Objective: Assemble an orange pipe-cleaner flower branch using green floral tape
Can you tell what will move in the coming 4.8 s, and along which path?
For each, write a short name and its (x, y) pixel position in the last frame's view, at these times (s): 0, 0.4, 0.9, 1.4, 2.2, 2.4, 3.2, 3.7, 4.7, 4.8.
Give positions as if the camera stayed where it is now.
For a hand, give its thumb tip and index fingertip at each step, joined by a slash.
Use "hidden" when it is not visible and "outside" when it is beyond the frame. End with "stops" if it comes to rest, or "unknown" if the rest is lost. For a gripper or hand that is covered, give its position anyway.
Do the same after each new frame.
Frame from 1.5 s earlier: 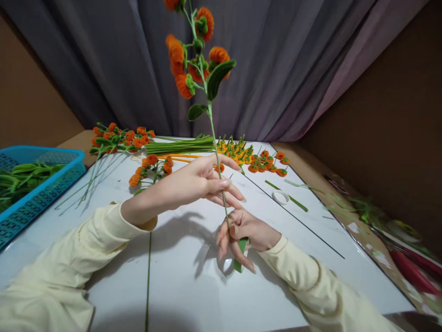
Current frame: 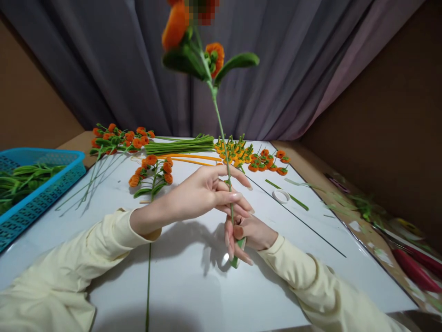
orange pipe-cleaner flower branch: (213, 94) (223, 112) (222, 98) (210, 115) (234, 107) (236, 106) (247, 108) (260, 114) (236, 122) (233, 126)
green floral tape roll: (233, 253) (234, 258) (236, 246) (228, 248) (235, 238) (236, 237) (237, 239) (235, 246) stops
left hand: (246, 197)/(251, 188) (247, 196)/(251, 185) (243, 196)/(245, 190) (245, 202)/(249, 190) (249, 195)/(250, 175) (244, 193)/(246, 172) (248, 199)/(255, 181) (246, 202)/(256, 182) (244, 205)/(250, 187) (243, 206)/(248, 191)
right hand: (237, 230)/(220, 234) (242, 231)/(226, 243) (235, 226)/(221, 238) (229, 233)/(219, 238) (227, 231)/(223, 226) (225, 241)/(214, 218) (218, 248)/(210, 216) (219, 256)/(210, 214) (219, 260)/(218, 254) (219, 260)/(219, 258)

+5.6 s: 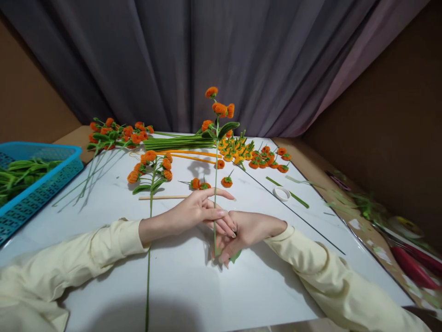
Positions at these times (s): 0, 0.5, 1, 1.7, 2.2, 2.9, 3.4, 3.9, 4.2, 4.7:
orange pipe-cleaner flower branch: (217, 142) (212, 144) (207, 147) (212, 153) stops
green floral tape roll: (232, 247) (230, 242) (229, 242) (225, 234) stops
pink thread snips: (338, 183) (338, 183) (338, 183) (338, 183) (335, 176) (382, 228) (332, 245) (333, 245) (333, 245) (329, 245)
left hand: (232, 212)/(237, 197) (228, 213)/(232, 199) (220, 212)/(225, 200) (218, 215)/(219, 206) (218, 213)/(217, 204) (219, 213)/(218, 205) (219, 212)/(218, 204) stops
right hand: (221, 269)/(213, 261) (229, 288)/(230, 258) (222, 284)/(221, 244) (344, 207)/(334, 205) (329, 183)/(332, 179) (382, 223)/(367, 216) (327, 242)/(307, 238) (328, 242)/(312, 241) (330, 243)/(314, 244) (327, 242)/(310, 241)

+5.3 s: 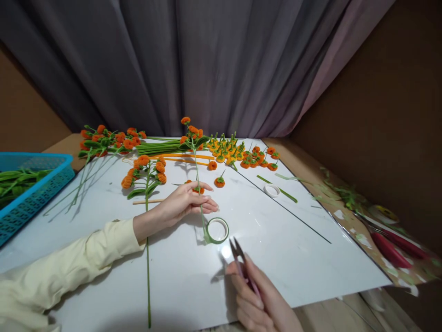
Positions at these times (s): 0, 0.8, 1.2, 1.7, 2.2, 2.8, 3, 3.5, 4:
pink thread snips: (242, 266) (207, 256) stops
right hand: (245, 258)/(229, 270) (212, 250)/(200, 268) (209, 249)/(202, 267) (209, 250)/(203, 268) (209, 249)/(204, 268) (212, 248)/(203, 266) (211, 247)/(203, 265) (211, 249)/(205, 265) (211, 249)/(208, 267)

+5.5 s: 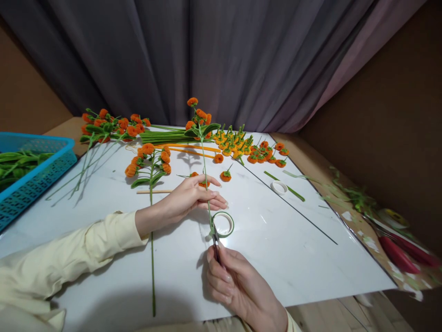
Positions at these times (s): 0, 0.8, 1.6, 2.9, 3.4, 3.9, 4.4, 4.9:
orange pipe-cleaner flower branch: (202, 140) (202, 140) (199, 136) (197, 137) (199, 126) (193, 131) (188, 116) (190, 120)
pink thread snips: (218, 253) (219, 252) (289, 227) (325, 228) stops
right hand: (218, 245)/(211, 259) (219, 244)/(212, 260) (280, 229)/(280, 221) (215, 232)/(216, 250) (211, 233)/(213, 253) (222, 239)/(233, 262) (218, 237)/(230, 258) (213, 245)/(210, 250)

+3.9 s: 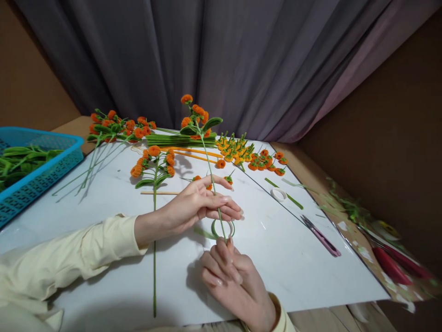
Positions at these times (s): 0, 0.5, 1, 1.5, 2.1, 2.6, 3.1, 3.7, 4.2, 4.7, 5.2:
orange pipe-cleaner flower branch: (202, 137) (199, 124) (200, 128) (211, 132) (224, 143) (256, 165) (233, 193) (223, 203) (221, 202) stops
left hand: (230, 198)/(228, 187) (231, 197)/(227, 188) (230, 199)/(226, 191) (235, 209)/(232, 201) (242, 228)/(237, 220) (249, 255)/(237, 237) (215, 154)/(216, 149) (209, 158)/(209, 155) (214, 160)/(208, 166) (215, 164)/(210, 172) (216, 175)/(212, 175)
right hand: (226, 240)/(234, 264) (222, 239)/(231, 260) (215, 247)/(212, 253) (213, 252)/(214, 269) (245, 241)/(235, 219) (249, 176)/(237, 186) (229, 215)/(224, 228) (221, 223)/(216, 237) (218, 221)/(215, 235) stops

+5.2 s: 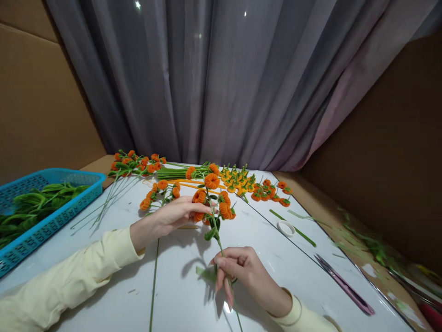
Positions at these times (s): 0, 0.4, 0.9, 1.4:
orange pipe-cleaner flower branch: (217, 236) (218, 234) (227, 228) (168, 156)
left hand: (215, 209)/(211, 208) (212, 208)/(207, 207) (202, 182)/(210, 196) (16, 94)/(17, 92)
right hand: (217, 256)/(216, 274) (219, 252)/(214, 266) (227, 245)/(222, 259) (162, 163)/(157, 170)

